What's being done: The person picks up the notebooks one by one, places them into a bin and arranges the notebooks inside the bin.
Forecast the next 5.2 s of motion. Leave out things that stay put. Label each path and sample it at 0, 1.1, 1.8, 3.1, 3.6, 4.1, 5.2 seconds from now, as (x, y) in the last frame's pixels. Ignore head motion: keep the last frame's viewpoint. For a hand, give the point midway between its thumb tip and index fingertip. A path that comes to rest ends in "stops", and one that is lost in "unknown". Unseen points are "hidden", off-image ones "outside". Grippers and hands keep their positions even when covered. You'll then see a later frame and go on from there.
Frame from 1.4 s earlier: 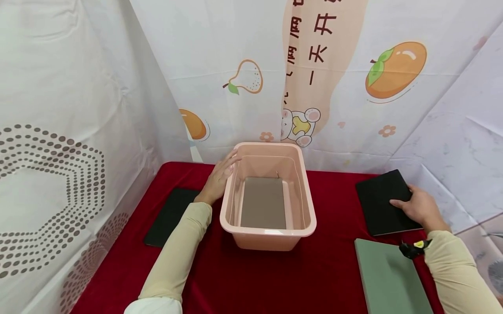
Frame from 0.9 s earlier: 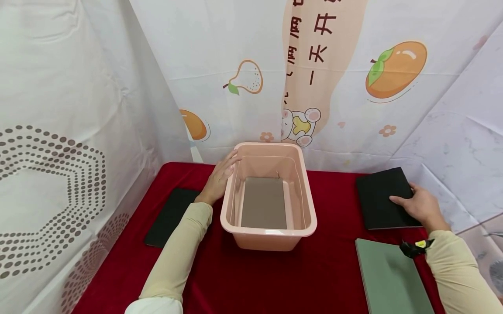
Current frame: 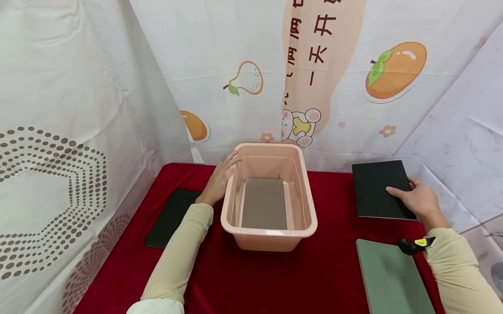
black notebook: (383, 189) (370, 175) (364, 172) (353, 162) (342, 162) (330, 159) (302, 157)
right hand: (400, 183) (390, 165) (385, 161) (373, 150) (361, 148) (348, 145) (319, 144)

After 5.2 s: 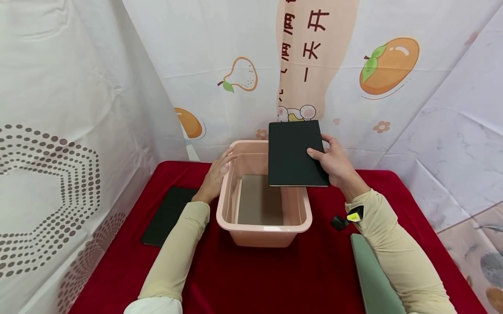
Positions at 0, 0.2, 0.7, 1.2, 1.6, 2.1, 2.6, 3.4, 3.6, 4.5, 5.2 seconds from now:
black notebook: (296, 154) (293, 154) (282, 154) (275, 161) (269, 167) (265, 171) (262, 174) (256, 178) (255, 179) (256, 184) (254, 187)
right hand: (314, 140) (309, 140) (295, 140) (287, 145) (280, 149) (273, 151) (270, 152) (257, 166) (258, 165) (262, 163) (261, 170)

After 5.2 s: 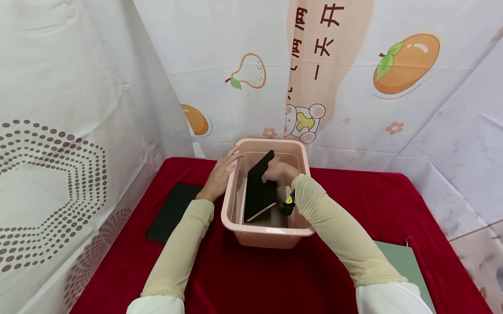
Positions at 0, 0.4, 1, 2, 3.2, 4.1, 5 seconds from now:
black notebook: (260, 187) (264, 188) (265, 190) (267, 193) (265, 199) stops
right hand: (268, 169) (273, 168) (275, 171) (273, 181) (263, 172) (267, 148) (285, 150)

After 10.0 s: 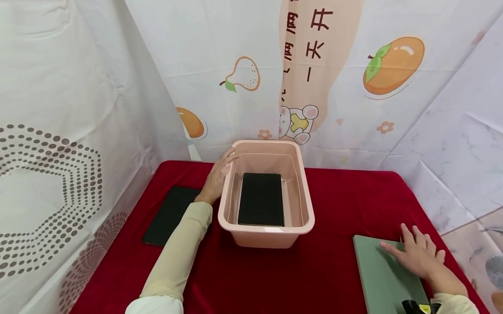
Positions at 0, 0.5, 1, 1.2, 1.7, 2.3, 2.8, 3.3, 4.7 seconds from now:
green notebook: (390, 277) (390, 277) (389, 278) (390, 277) (392, 279) (391, 278) (391, 279) (389, 276) (378, 244)
right hand: (397, 234) (398, 246) (404, 261) (405, 265) (406, 267) (406, 262) (408, 258) (406, 255) (398, 222)

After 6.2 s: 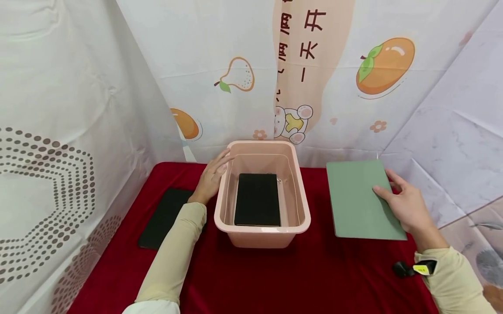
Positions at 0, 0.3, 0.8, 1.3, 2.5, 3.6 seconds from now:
green notebook: (362, 199) (360, 191) (354, 179) (343, 170) (314, 157) (286, 146)
right hand: (381, 177) (378, 168) (372, 156) (358, 144) (328, 131) (304, 124)

